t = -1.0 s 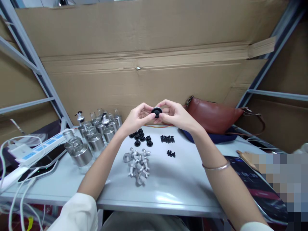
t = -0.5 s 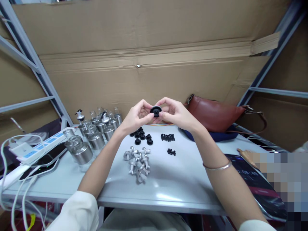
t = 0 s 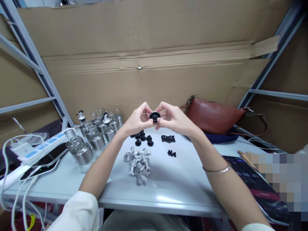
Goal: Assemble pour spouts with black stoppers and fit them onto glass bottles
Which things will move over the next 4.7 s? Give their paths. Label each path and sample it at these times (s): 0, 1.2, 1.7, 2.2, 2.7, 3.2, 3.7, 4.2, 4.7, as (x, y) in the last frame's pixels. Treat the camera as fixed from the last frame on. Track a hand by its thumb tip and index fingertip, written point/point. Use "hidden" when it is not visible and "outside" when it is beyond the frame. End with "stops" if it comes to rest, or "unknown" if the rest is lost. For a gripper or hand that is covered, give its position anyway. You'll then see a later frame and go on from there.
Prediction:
silver pour spout with black stopper: (155, 117) (157, 116) (161, 114) (158, 115) (158, 115) (157, 115) (157, 114) (157, 114) (156, 110)
black flip lever: hidden hidden hidden hidden hidden (159, 134) (153, 119) (153, 118) (150, 112)
left hand: (155, 122)/(149, 115) (105, 124)/(107, 117) (97, 133)/(100, 126) (97, 133)/(99, 125) (101, 132)/(101, 125) (122, 121)/(119, 118) (152, 120)/(152, 119) (152, 115)/(151, 116) (153, 109)/(149, 111)
right hand: (156, 121)/(157, 117) (153, 120)/(150, 120) (155, 121)/(155, 110) (153, 118)/(156, 117) (164, 132)/(162, 133) (161, 130)/(160, 132) (151, 114)/(151, 115) (152, 113)/(153, 112) (151, 112)/(153, 106)

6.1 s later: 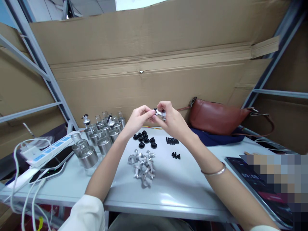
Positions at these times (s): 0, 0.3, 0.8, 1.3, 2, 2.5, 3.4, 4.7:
silver pour spout with black stopper: (161, 114) (162, 115) (164, 115) (164, 116) (164, 118) (166, 121) (172, 122) (186, 128)
black flip lever: (156, 110) (157, 111) (159, 112) (158, 113) (158, 114) (160, 119) (168, 120) (186, 119)
glass bottle with steel sleeve: (104, 144) (104, 144) (104, 144) (104, 144) (104, 144) (104, 144) (104, 144) (168, 166)
left hand: (156, 111)/(153, 116) (157, 111)/(153, 117) (158, 112)/(152, 118) (158, 112)/(152, 118) (159, 112)/(152, 118) (161, 114)/(153, 121) (105, 133)/(107, 123) (177, 157)/(177, 144)
right hand: (153, 115)/(158, 109) (154, 116)/(159, 111) (156, 116)/(161, 109) (157, 117)/(161, 111) (156, 117)/(161, 113) (157, 120)/(162, 116) (162, 118)/(161, 123) (181, 126)/(183, 121)

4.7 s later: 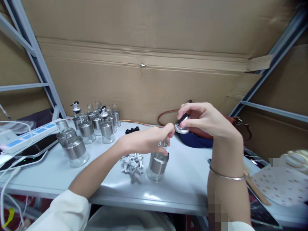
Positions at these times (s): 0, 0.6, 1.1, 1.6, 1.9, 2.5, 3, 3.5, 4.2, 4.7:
silver pour spout with black stopper: (182, 127) (166, 139) (164, 140) (160, 142) (157, 144) (160, 141) (109, 117) (99, 119) (95, 118) (91, 117)
black flip lever: (183, 118) (171, 131) (168, 132) (162, 135) (158, 138) (162, 134) (110, 109) (98, 115) (94, 113) (90, 112)
glass bottle with steel sleeve: (158, 162) (157, 161) (156, 161) (153, 163) (152, 164) (155, 156) (108, 137) (100, 138) (96, 136) (96, 136)
left hand: (168, 154)/(170, 142) (166, 155)/(169, 148) (164, 155)/(168, 150) (163, 156)/(167, 152) (161, 156)/(168, 151) (168, 153)/(168, 145) (115, 128)/(116, 120) (99, 127)/(101, 117) (108, 116)/(105, 110) (140, 149)/(143, 144)
right hand: (177, 124)/(179, 120) (167, 137)/(167, 134) (166, 138)/(165, 141) (162, 140)/(161, 144) (159, 141)/(158, 146) (166, 139)/(161, 135) (197, 108)/(194, 108) (180, 115)/(180, 116) (152, 149)/(152, 149) (149, 153)/(147, 152)

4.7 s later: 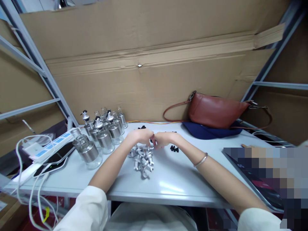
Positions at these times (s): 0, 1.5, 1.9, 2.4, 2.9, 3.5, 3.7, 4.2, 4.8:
silver pour spout: (153, 141) (160, 122) (162, 123) (163, 126) (161, 127) (160, 128) (160, 128) (160, 128) (159, 124)
left hand: (149, 147)/(151, 142) (163, 127)/(158, 122) (158, 133)/(162, 125) (163, 141)/(173, 135) (158, 140)/(165, 138) (157, 140)/(164, 139) (158, 141)/(164, 139) (157, 141)/(163, 139) (155, 135)/(162, 133)
right hand: (158, 150)/(157, 149) (163, 123)/(169, 128) (164, 121)/(168, 125) (165, 125)/(167, 130) (172, 142)/(171, 139) (169, 146)/(170, 142) (168, 146)/(171, 142) (171, 142)/(171, 141) (168, 118)/(169, 118)

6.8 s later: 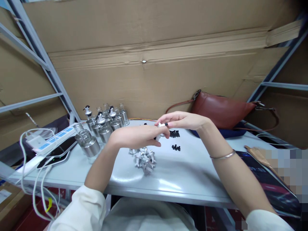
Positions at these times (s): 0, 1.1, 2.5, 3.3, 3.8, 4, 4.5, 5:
silver pour spout: (161, 129) hidden (172, 123) (167, 110) (167, 113) (162, 155) (162, 155) (162, 147)
small black spout plug: (166, 124) hidden hidden (175, 110) hidden hidden hidden hidden
black ribbed stopper: hidden hidden (154, 136) (155, 113) (159, 114) (161, 115) (154, 118) (153, 119)
left hand: (159, 144)/(167, 141) (162, 138)/(165, 141) (152, 133)/(152, 136) (153, 109)/(150, 112) (156, 110)/(154, 112) (158, 112)/(156, 114) (150, 116)/(149, 116) (148, 118)/(148, 116)
right hand: (167, 126)/(156, 126) (155, 122)/(167, 126) (171, 118)/(171, 123) (169, 108)/(173, 108) (168, 109)/(175, 109) (164, 111)/(173, 110) (162, 155)/(161, 146) (167, 147)/(161, 147)

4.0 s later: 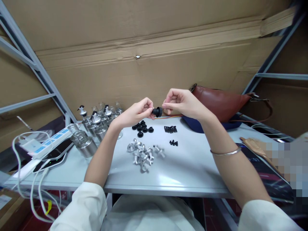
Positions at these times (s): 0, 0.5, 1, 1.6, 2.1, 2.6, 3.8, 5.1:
silver pour spout: (159, 151) (159, 151) (160, 143) (160, 121) (162, 120) (161, 116) (156, 118) (157, 115)
black ribbed stopper: (157, 112) (150, 115) (149, 116) (153, 121) (153, 119) (155, 116) (150, 117) (151, 114)
left hand: (153, 109)/(151, 111) (146, 113)/(145, 114) (144, 116)/(143, 113) (148, 122)/(146, 120) (147, 120)/(145, 117) (150, 119)/(150, 114) (151, 123)/(149, 117) (153, 118)/(150, 113)
right hand: (159, 107)/(168, 106) (159, 152)/(158, 142) (164, 144)/(159, 143) (163, 122)/(162, 122) (161, 119)/(161, 119) (157, 110)/(161, 116) (155, 121)/(166, 130) (155, 115)/(162, 124)

